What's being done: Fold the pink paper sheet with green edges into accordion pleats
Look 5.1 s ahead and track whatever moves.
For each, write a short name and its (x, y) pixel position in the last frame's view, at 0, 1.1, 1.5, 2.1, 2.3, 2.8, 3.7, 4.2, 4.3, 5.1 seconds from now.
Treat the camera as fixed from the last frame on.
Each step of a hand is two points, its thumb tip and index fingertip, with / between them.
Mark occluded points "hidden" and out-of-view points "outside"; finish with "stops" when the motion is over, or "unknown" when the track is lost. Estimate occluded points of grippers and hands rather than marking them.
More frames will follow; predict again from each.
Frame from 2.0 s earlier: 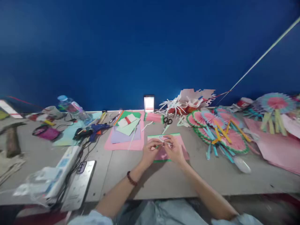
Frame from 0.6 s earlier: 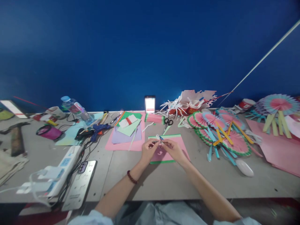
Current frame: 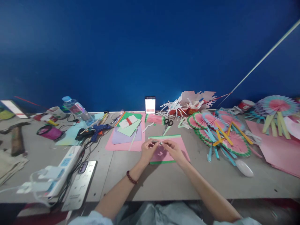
thin roll of white double-sided tape: (161, 142) (182, 131) (175, 131) (175, 124) stops
short dark green paper strip: (158, 143) (162, 149) (158, 142) (156, 141) (158, 140) (162, 144) (163, 147) (161, 143) stops
left hand: (160, 142)/(160, 143) (167, 148)/(167, 150) (165, 146)/(161, 144) (162, 143)/(160, 144) (160, 141)/(160, 144) (164, 144)/(163, 149) (161, 144)/(160, 145) stops
right hand: (162, 143)/(161, 145) (185, 130)/(184, 133) (175, 135)/(175, 135) (175, 126)/(172, 128) (170, 130)/(167, 129) (161, 140)/(161, 143) (161, 143)/(163, 147) stops

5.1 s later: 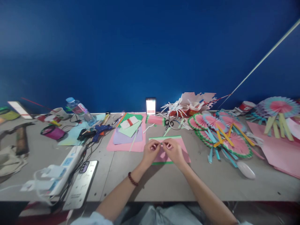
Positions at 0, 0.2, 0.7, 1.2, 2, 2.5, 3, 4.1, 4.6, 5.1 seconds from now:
short dark green paper strip: (161, 143) (161, 144) (155, 137) (157, 139) (163, 145) (166, 149) (181, 161) stops
white tape backing strip: hidden (164, 143) (178, 133) (173, 107) hidden hidden hidden hidden hidden hidden
left hand: (162, 144)/(161, 147) (162, 143)/(161, 146) (151, 136)/(150, 139) (153, 137)/(153, 140) (160, 142)/(158, 143) (163, 146)/(164, 145) (171, 164)/(173, 165) (172, 166)/(174, 166) (170, 166)/(175, 163) (172, 169)/(175, 164)
right hand: (163, 143)/(162, 145) (164, 141)/(164, 144) (182, 132)/(183, 135) (174, 107)/(171, 108) (161, 138)/(161, 146) (168, 149)/(170, 151) (181, 157)/(184, 165) (179, 159)/(182, 165) stops

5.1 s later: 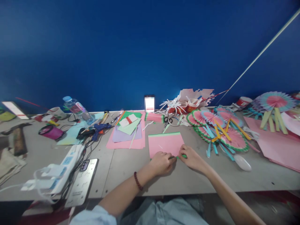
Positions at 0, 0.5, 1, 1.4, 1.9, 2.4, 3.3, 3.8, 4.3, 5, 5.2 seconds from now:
right hand: (179, 154)/(180, 159) (179, 154)/(180, 159) (179, 154)/(180, 159) (179, 154)/(180, 159) (179, 154)/(180, 159) (179, 154)/(180, 159) (184, 154)/(188, 159) (184, 154)/(188, 160) (184, 153)/(187, 160) (186, 152)/(188, 159) (188, 154)/(188, 158)

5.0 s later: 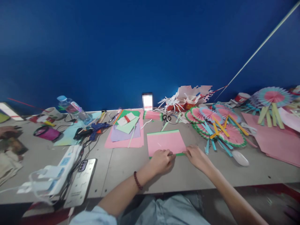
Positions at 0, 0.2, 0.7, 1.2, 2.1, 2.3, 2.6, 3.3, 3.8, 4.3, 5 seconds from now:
thin roll of white double-sided tape: (172, 119) (172, 119) (172, 119) (172, 119) (172, 119) (171, 124) (162, 134) (163, 132) (159, 137) (161, 135) (161, 134)
left hand: (172, 161)/(174, 158) (172, 161)/(174, 158) (172, 161)/(175, 157) (171, 162)/(173, 158) (171, 159)/(175, 155) (170, 153)/(173, 149) (160, 144)/(161, 136) (157, 139)/(160, 140) (159, 139)/(159, 135) (160, 141)/(163, 142) (160, 143)/(164, 143)
right hand: (185, 149)/(187, 156) (187, 152)/(187, 155) (182, 168)/(170, 156) (182, 165)/(176, 154) (173, 123)/(171, 123) (171, 124)/(170, 123) (162, 137)/(161, 135) (162, 141)/(159, 136) (161, 140)/(159, 139) (164, 140)/(162, 140) (163, 141)/(161, 141)

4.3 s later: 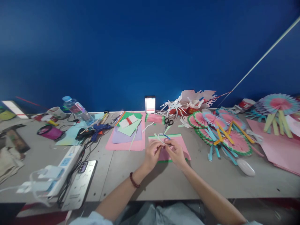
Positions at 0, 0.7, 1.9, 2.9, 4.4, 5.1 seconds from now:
thin roll of white double-sided tape: (164, 139) (163, 138) (177, 127) (179, 126) stops
short piece of white tape: hidden hidden (156, 136) (160, 137) (165, 138) (165, 137)
left hand: (162, 145)/(165, 146) (162, 147)/(166, 148) (164, 146)/(161, 139) (160, 142)/(159, 135) (154, 125)/(155, 127) (155, 125)/(157, 127)
right hand: (166, 145)/(164, 144) (165, 145)/(163, 146) (177, 130)/(175, 131) (164, 138)/(164, 139) (171, 138)/(171, 141) (170, 138)/(171, 139)

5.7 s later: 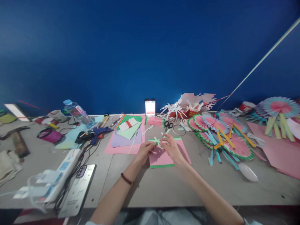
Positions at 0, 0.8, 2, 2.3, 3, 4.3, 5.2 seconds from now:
right hand: (159, 143)/(163, 136) (159, 146)/(161, 139) (159, 145)/(160, 148) stops

